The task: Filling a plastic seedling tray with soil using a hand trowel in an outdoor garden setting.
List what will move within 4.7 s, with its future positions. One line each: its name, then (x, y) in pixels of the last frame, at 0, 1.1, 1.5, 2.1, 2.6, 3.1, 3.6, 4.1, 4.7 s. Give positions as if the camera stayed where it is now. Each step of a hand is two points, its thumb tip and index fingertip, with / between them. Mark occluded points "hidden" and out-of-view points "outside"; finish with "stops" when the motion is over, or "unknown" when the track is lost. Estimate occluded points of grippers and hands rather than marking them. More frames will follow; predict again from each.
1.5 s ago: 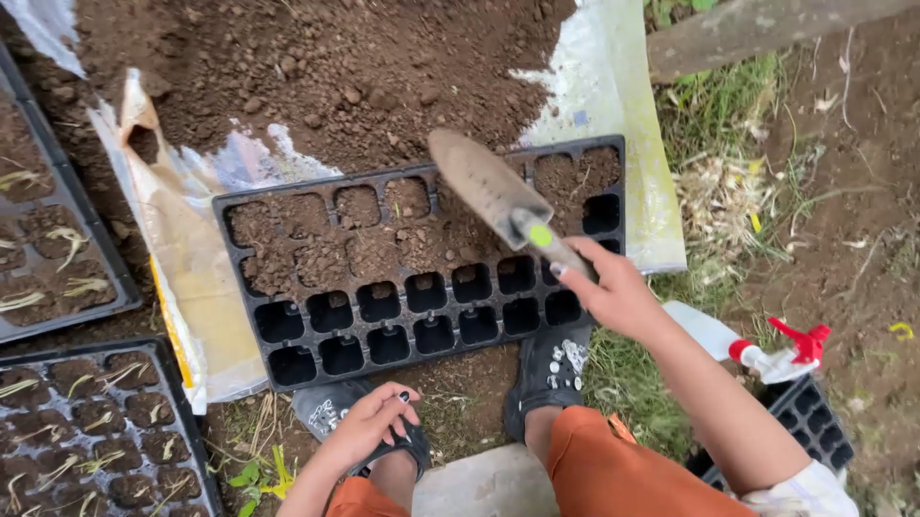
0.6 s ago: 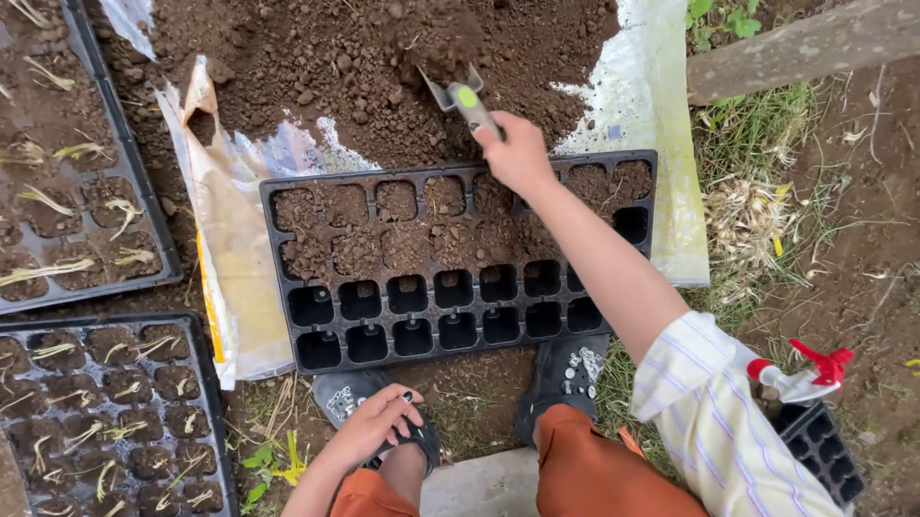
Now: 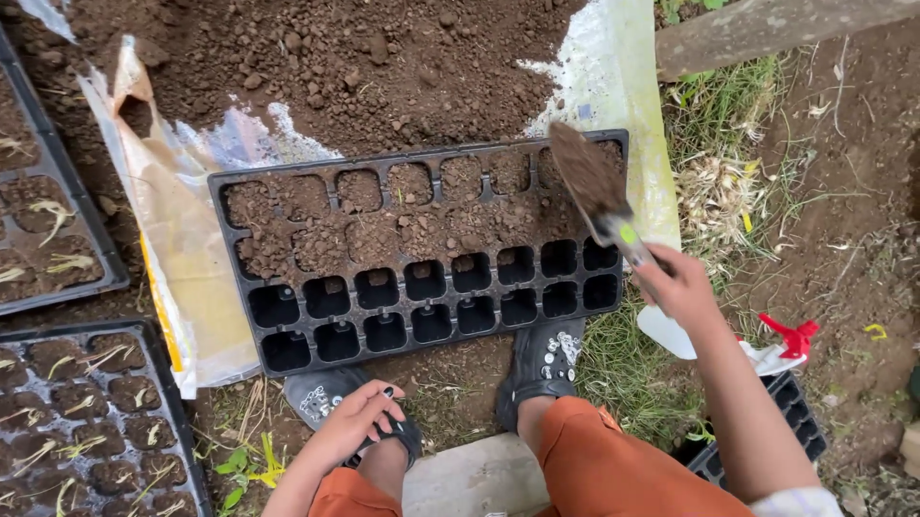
metal hand trowel with grey and green handle: (609, 213) (682, 281) (566, 178) (447, 77) (427, 57) (426, 38) (447, 102) (372, 271) (317, 297)
left hand: (385, 391)/(405, 396) (385, 393)/(402, 399) (386, 361)/(403, 360) (382, 359)/(402, 360) (385, 350)/(405, 357) (394, 349)/(398, 346) (405, 352)/(411, 345) (385, 374)/(391, 351) (386, 375)/(388, 353)
right hand: (634, 265)/(622, 256) (714, 334)/(733, 343) (613, 224)/(611, 244) (476, 115)/(472, 131) (449, 91)/(454, 101) (450, 70)/(461, 85) (500, 142)/(485, 127) (425, 274)/(421, 251) (361, 293)/(384, 273)

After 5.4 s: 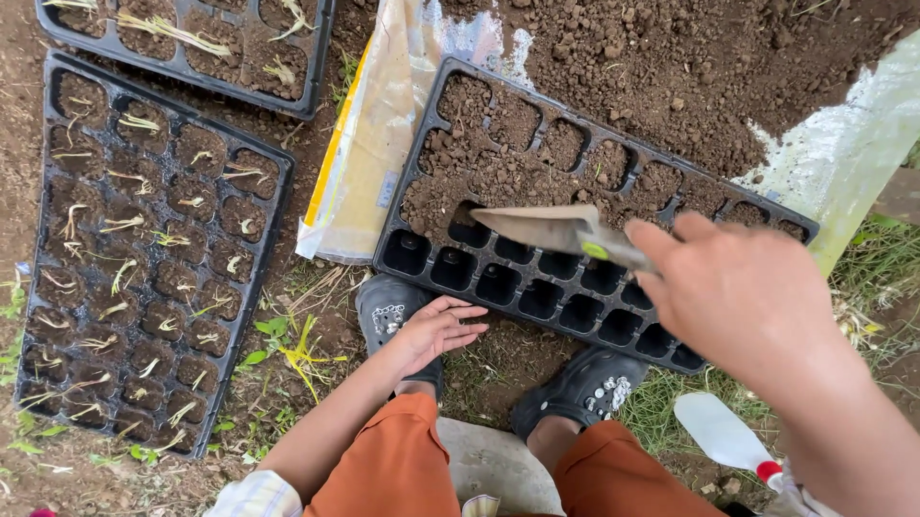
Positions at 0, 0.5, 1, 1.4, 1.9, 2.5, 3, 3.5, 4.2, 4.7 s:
metal hand trowel with grey and green handle: (572, 236) (512, 184) (658, 86) (668, 129) (665, 48) (642, 204) (567, 251) (623, 251) (848, 147) (733, 91)
right hand: (643, 278)/(657, 247) (579, 179)/(547, 178) (701, 145)/(705, 91) (715, 166)/(693, 184) (670, 94)/(688, 85) (677, 248)/(676, 217) (628, 286)/(623, 255) (694, 291)/(683, 257) (817, 202)/(859, 189) (741, 146)/(740, 124)

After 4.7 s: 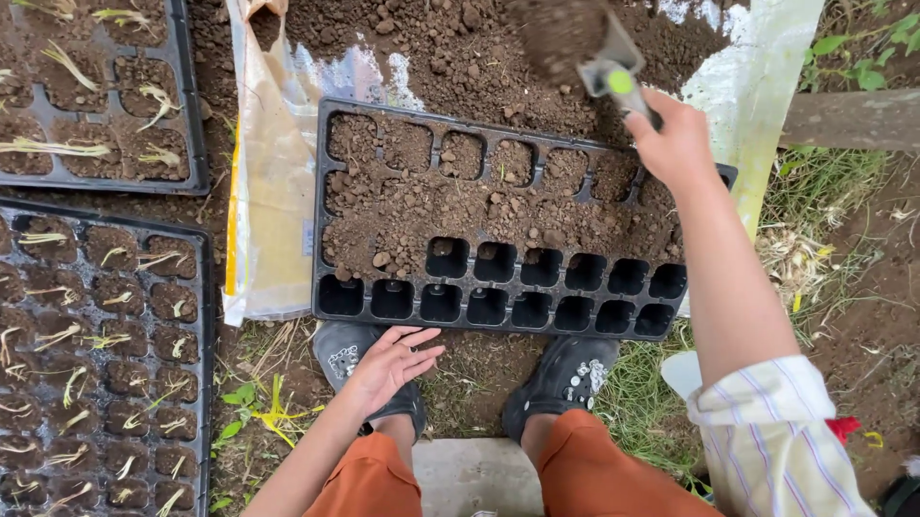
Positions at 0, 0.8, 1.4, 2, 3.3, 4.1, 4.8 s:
metal hand trowel with grey and green handle: (608, 65) (573, 201) (527, 269) (594, 241) (583, 102) (597, 282) (674, 221)
right hand: (630, 115)/(626, 94) (629, 239)/(612, 205) (581, 297)/(587, 263) (670, 284)/(661, 251) (625, 145)/(619, 124) (656, 311)/(659, 277) (742, 268)/(732, 239)

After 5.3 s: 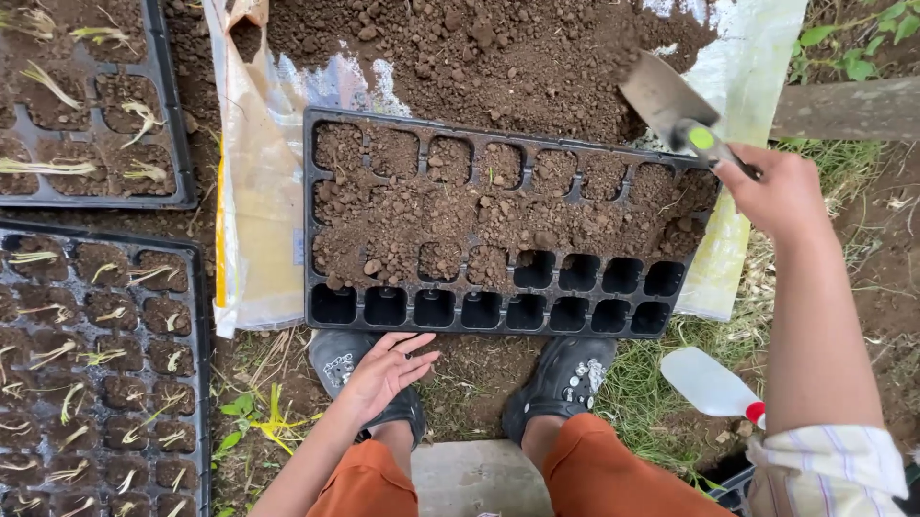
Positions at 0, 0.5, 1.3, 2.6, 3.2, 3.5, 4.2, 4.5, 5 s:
metal hand trowel with grey and green handle: (687, 124) (536, 26) (641, 255) (551, 130) (507, 52) (502, 31) (650, 269) (656, 320) (672, 329)
right hand: (720, 166)/(726, 148) (562, 63)/(551, 52) (701, 287)/(690, 264) (586, 144)/(579, 162) (520, 98)/(535, 82) (510, 72)/(515, 62) (686, 318)/(688, 284) (705, 365)/(706, 336) (717, 377)/(736, 355)

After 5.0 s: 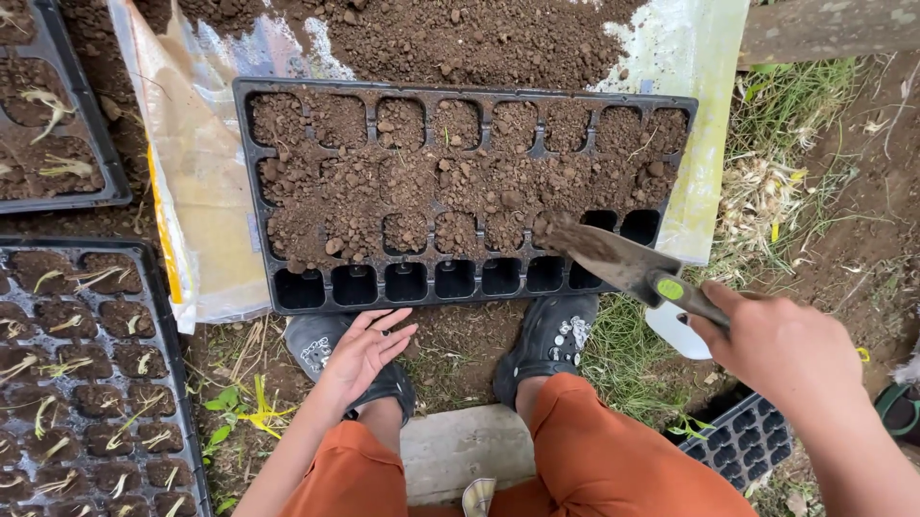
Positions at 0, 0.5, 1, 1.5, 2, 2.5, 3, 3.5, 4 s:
metal hand trowel with grey and green handle: (650, 277) (735, 107) (673, 72) (502, 20) outside (680, 220) (695, 282) (726, 289) outside
right hand: (697, 320)/(715, 297) (768, 180)/(769, 157) (724, 98)/(738, 77) (535, 46)/(540, 48) (553, 32)/(550, 12) (714, 268)/(712, 245) (735, 323)/(756, 297) (767, 339)/(797, 307) (733, 56)/(764, 27)

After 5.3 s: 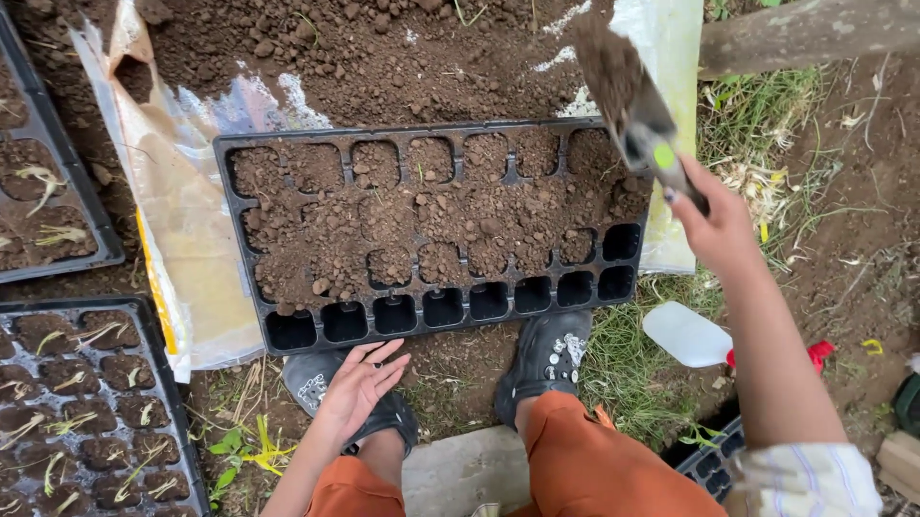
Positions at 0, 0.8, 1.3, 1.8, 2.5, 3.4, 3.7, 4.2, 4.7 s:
metal hand trowel with grey and green handle: (650, 135) (666, 302) (696, 315) (634, 293) (505, 264) stops
right hand: (671, 200)/(677, 155) (707, 369)/(704, 323) (736, 377)/(742, 336) (662, 356)/(673, 326) (605, 270)/(603, 253) (625, 171)/(617, 161) (620, 163)/(611, 164) (637, 163)/(628, 157) (872, 236)/(873, 229)

